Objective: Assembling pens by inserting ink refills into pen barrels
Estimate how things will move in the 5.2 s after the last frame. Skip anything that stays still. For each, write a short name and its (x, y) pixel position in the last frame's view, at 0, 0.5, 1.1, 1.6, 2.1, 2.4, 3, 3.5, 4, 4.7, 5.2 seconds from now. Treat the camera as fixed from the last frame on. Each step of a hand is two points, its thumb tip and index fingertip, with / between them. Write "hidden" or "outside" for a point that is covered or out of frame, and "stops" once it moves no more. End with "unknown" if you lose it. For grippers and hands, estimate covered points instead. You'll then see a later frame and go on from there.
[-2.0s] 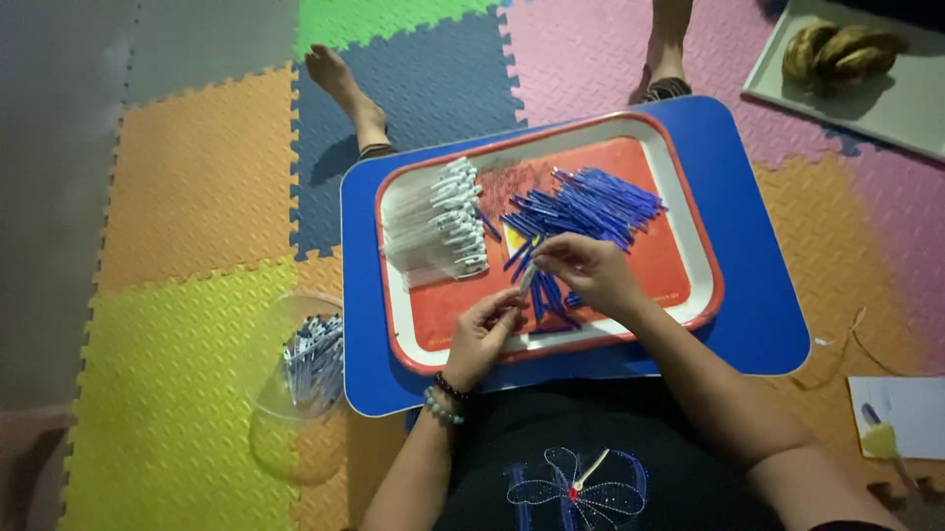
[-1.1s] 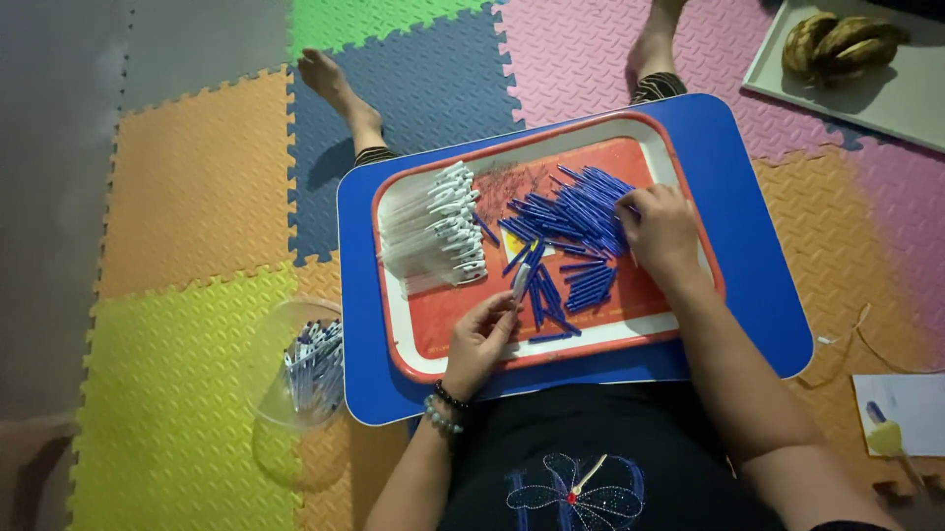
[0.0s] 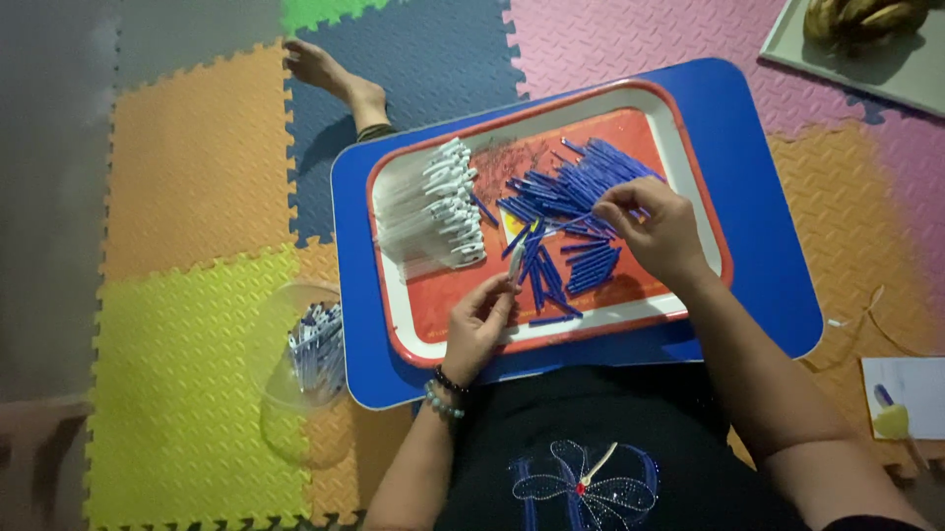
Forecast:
blue ink refill: (573, 221) (541, 235) hidden hidden hidden hidden hidden hidden hidden hidden hidden
short blue pen plunger: hidden hidden hidden hidden (530, 252) (530, 271) (536, 233) (538, 226) (531, 233) (536, 237) (537, 227)
left hand: (508, 290)/(509, 272) (516, 296)/(516, 273) (512, 296)/(512, 275) (518, 294)/(513, 273) (513, 295)/(508, 264) (515, 297)/(507, 265) (522, 303)/(520, 272) (523, 305)/(519, 273) (520, 300)/(519, 270) stops
right hand: (595, 199)/(599, 203) (563, 195)/(576, 172) (590, 235)/(594, 228) (584, 248)/(589, 239) (541, 256)/(539, 246) (536, 272)/(535, 257) (546, 239)/(543, 219) (538, 240)/(536, 192) (523, 244)/(514, 202) (524, 254)/(523, 209) (534, 239)/(532, 201)

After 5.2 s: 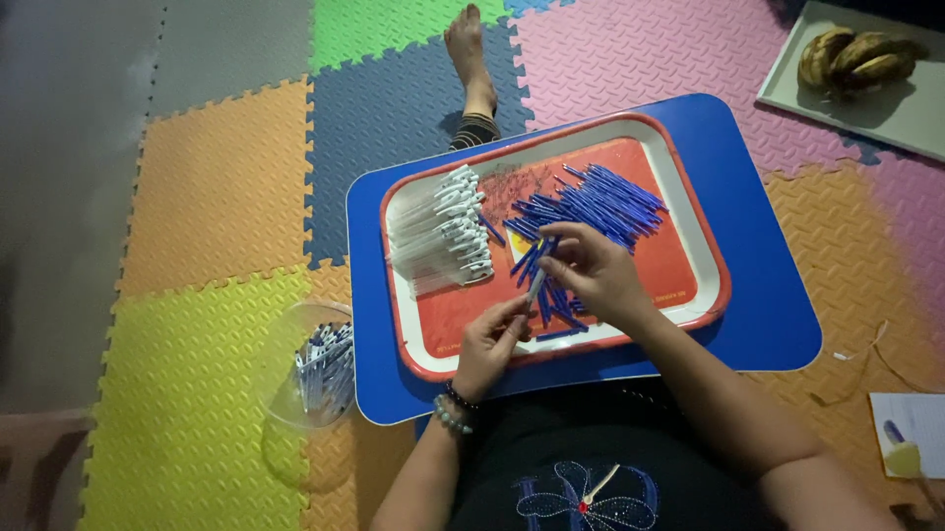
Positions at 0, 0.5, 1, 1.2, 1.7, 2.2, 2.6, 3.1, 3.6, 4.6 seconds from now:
clear pen barrel with white clip: (532, 294) (540, 288) (547, 288) (558, 282) (571, 277) (545, 276) (306, 339) hidden hidden hidden
red and white tray: (552, 246) (552, 246) (552, 246) (552, 246) (552, 246) (552, 246) (552, 246) (547, 242) (556, 277) (556, 277)
left hand: (526, 319)/(529, 294) (531, 319)/(536, 298) (534, 318)/(540, 297) (541, 309)/(547, 290) (553, 305)/(558, 284) (524, 304)/(530, 282) (309, 354)/(305, 342) (524, 367)/(537, 355) (474, 340)/(482, 318) (552, 305)/(548, 275)
right hand: (543, 262)/(542, 226) (559, 234)/(551, 217) (569, 244)/(558, 236) (590, 239)/(576, 239) (591, 232)/(583, 237) (567, 228)/(558, 230) (539, 220)/(541, 218) (498, 223)/(498, 220) (520, 262)/(522, 253) (560, 248)/(562, 235)

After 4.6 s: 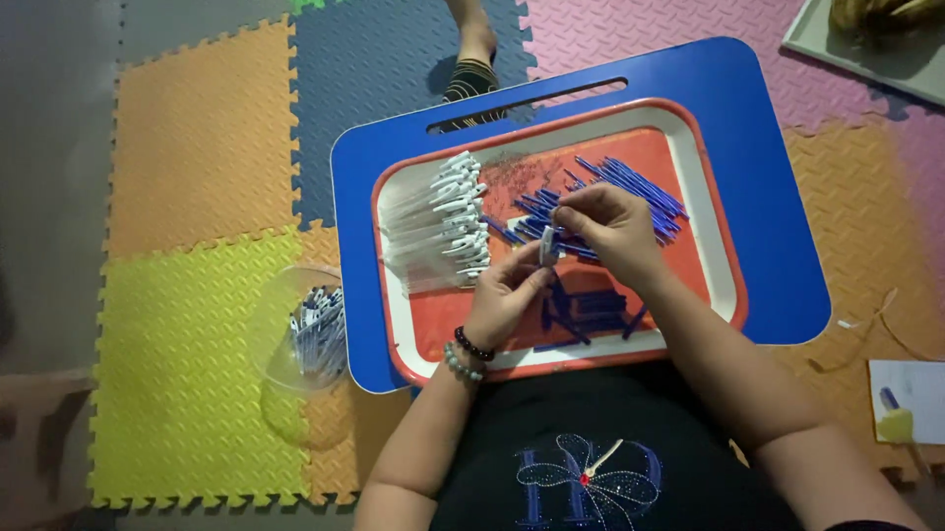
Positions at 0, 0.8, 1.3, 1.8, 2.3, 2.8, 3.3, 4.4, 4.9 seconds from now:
right hand: (558, 212)/(561, 198) (616, 207)/(620, 200) (610, 196)/(608, 193) (606, 197)/(591, 206) (569, 227)/(568, 220) (571, 239)/(573, 229) (577, 229)/(573, 223) (550, 214)/(543, 200) (549, 215)/(544, 211)

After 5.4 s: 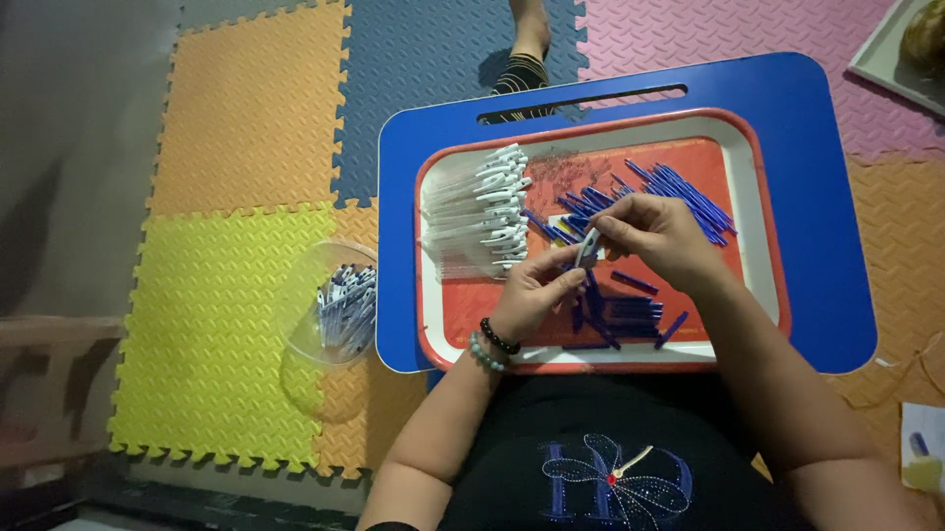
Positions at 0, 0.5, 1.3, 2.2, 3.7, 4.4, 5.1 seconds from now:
clear pen barrel with white clip: (583, 254) (582, 257) (371, 272) hidden hidden hidden hidden
clear pen barrel with white clip: hidden hidden hidden (547, 259) (567, 262) (570, 282) (530, 257)
left hand: (585, 272)/(585, 245) (579, 273)/(580, 248) (388, 268)/(381, 257) (553, 274)/(549, 253) (570, 277)/(569, 254) (582, 288)/(584, 269) (534, 267)/(534, 249)
right hand: (595, 223)/(591, 224) (595, 222)/(591, 224) (547, 216)/(554, 217) (571, 224)/(579, 207) (634, 233)/(633, 229) (593, 271)/(579, 260) (571, 272)/(556, 266)

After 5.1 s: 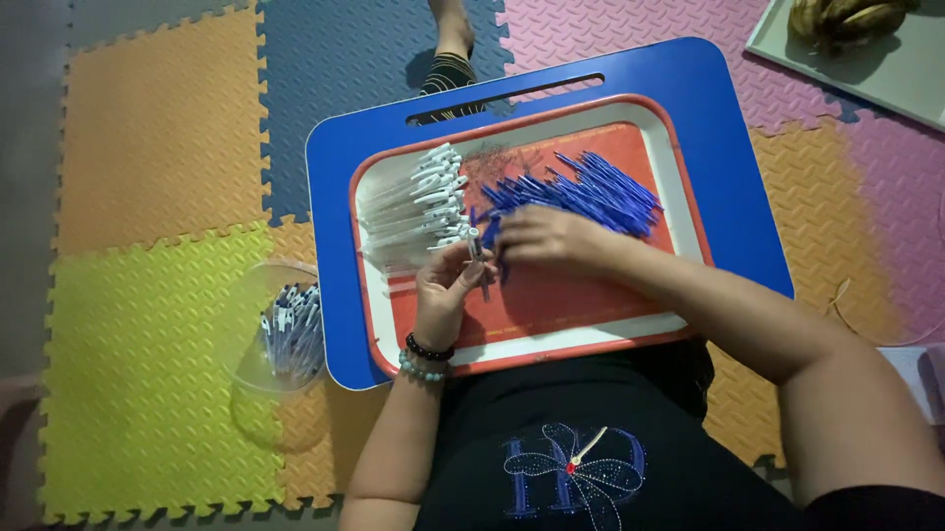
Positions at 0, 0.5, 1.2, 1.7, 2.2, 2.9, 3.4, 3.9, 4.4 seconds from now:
clear pen barrel with white clip: (475, 254) (496, 256) (513, 265) (514, 265) (513, 261) (520, 247) (517, 245) (265, 284) hidden
short blue pen plunger: hidden (597, 273) (533, 203) (532, 217) (523, 226) hidden hidden hidden hidden
left hand: (481, 263)/(478, 245) (499, 268)/(496, 244) (515, 279)/(510, 254) (515, 278)/(512, 254) (513, 273)/(512, 251) (513, 273)/(514, 258) (505, 272)/(507, 258) (276, 312)/(266, 304) (434, 289)/(436, 270)
right hand: (518, 264)/(503, 260) (610, 267)/(601, 262) (530, 209)/(540, 182) (533, 211)/(536, 192) (527, 221)/(525, 212) (538, 209)/(534, 209) (537, 206)/(532, 204) (529, 161)/(539, 161) (528, 170)/(543, 170)

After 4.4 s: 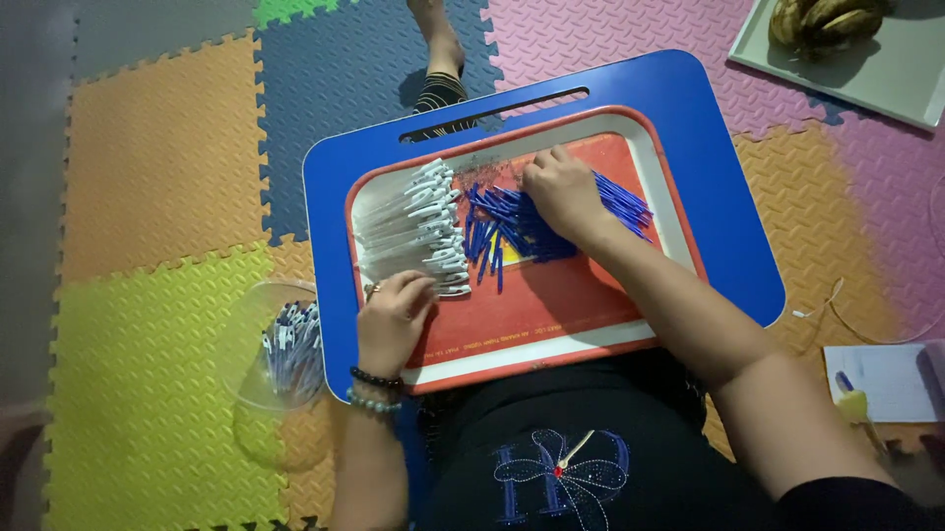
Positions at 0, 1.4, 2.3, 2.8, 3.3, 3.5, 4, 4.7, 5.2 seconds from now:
clear pen barrel with white clip: hidden (482, 260) hidden hidden (437, 357) (519, 257) (520, 269) (515, 275) (518, 278)
left hand: (431, 300)/(432, 281) (485, 275)/(492, 249) unknown
right hand: (520, 180)/(535, 180) (570, 191)/(571, 176) unknown

